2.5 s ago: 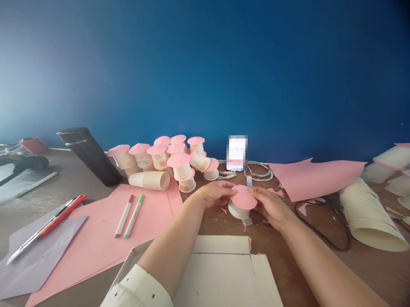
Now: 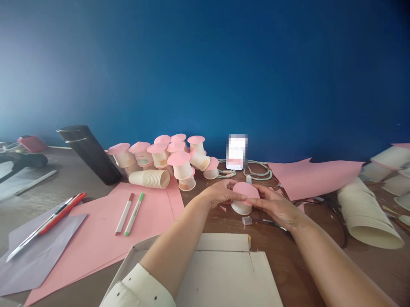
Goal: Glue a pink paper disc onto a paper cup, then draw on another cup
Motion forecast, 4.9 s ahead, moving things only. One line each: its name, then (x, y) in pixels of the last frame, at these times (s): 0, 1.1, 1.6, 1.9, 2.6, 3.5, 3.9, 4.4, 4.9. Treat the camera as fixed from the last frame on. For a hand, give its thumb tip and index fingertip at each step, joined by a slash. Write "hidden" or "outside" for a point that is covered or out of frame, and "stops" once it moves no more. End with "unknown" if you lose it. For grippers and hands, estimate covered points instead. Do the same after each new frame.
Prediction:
left hand: (250, 198)/(242, 185) (248, 198)/(241, 186) (247, 196)/(240, 187) (244, 190)/(241, 187) (244, 190)/(240, 188) (242, 183)/(240, 189) stops
right hand: (250, 197)/(244, 185) (247, 198)/(243, 186) (246, 198)/(242, 187) (251, 191)/(242, 186) (252, 190)/(243, 187) (253, 185)/(244, 186) (250, 186)/(243, 187) unknown

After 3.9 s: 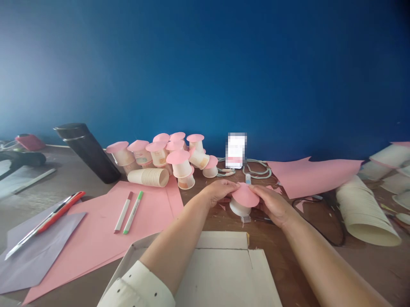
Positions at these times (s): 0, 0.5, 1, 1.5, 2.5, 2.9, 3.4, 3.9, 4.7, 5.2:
left hand: (243, 183)/(240, 188) (242, 183)/(239, 187) (242, 183)/(240, 187) (242, 184)/(239, 187) (242, 183)/(240, 188) (246, 202)/(246, 187) stops

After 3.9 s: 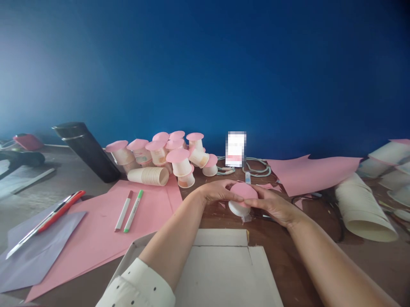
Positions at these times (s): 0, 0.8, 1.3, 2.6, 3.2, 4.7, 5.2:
white paper cup topped with pink disc: (242, 199) (242, 199) (242, 199) (242, 199) (243, 199) (239, 180) (238, 180)
left hand: (246, 200)/(246, 185) (247, 200)/(248, 187) (247, 201)/(247, 187) (246, 201)/(246, 190) (241, 214)/(250, 188) (243, 187)/(236, 177) (236, 176)/(240, 182)
right hand: (245, 199)/(237, 184) (250, 193)/(240, 182) (252, 189)/(241, 182) (249, 186)/(240, 184) (259, 177)/(249, 181) (256, 179)/(250, 184) (255, 180)/(249, 184)

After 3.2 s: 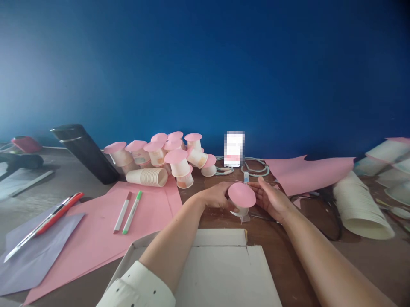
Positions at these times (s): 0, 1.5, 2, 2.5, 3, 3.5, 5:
white paper cup topped with pink disc: (242, 199) (237, 180) (236, 180) (235, 179) (236, 179) (241, 174) (172, 127)
left hand: (240, 214)/(249, 188) (242, 187)/(234, 177) (234, 177)/(238, 182) (230, 173)/(237, 178) (231, 174)/(238, 178) (243, 181)/(239, 167) (178, 131)/(166, 130)
right hand: (257, 177)/(248, 181) (255, 179)/(248, 184) (254, 180)/(248, 184) (252, 181)/(247, 184) (251, 182)/(248, 183) (249, 184)/(248, 188) (244, 187)/(242, 189)

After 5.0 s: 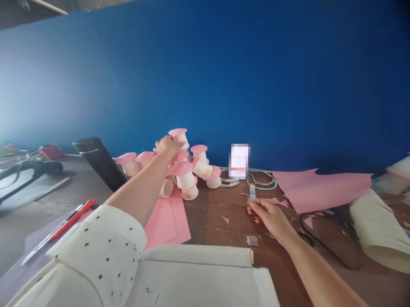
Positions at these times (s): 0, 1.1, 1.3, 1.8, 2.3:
left hand: (184, 143)/(174, 141) (242, 228)/(245, 230) (257, 213)/(264, 213) (241, 198)/(243, 198) (244, 201)/(247, 201)
right hand: (249, 202)/(248, 204) (250, 204)/(247, 206) (252, 207)/(248, 208) (276, 191)/(272, 191) (301, 210)/(302, 212)

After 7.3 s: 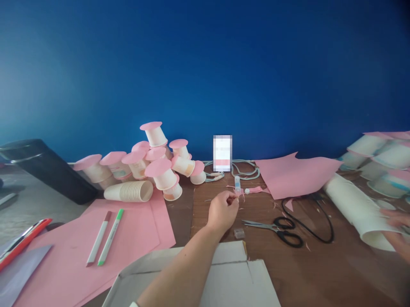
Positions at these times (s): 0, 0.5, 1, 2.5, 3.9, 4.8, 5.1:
plain white paper cup: hidden hidden (252, 177) (222, 181) (217, 181) (225, 183) (225, 183)
thin wooden stick: (239, 196) (240, 194) (230, 188) hidden (256, 169) hidden hidden
left hand: (236, 199)/(238, 201) (235, 200)/(238, 200) (222, 185)/(224, 183) (231, 188)/(218, 175) (214, 184)/(212, 187) (215, 182)/(216, 190) (215, 183)/(216, 190)

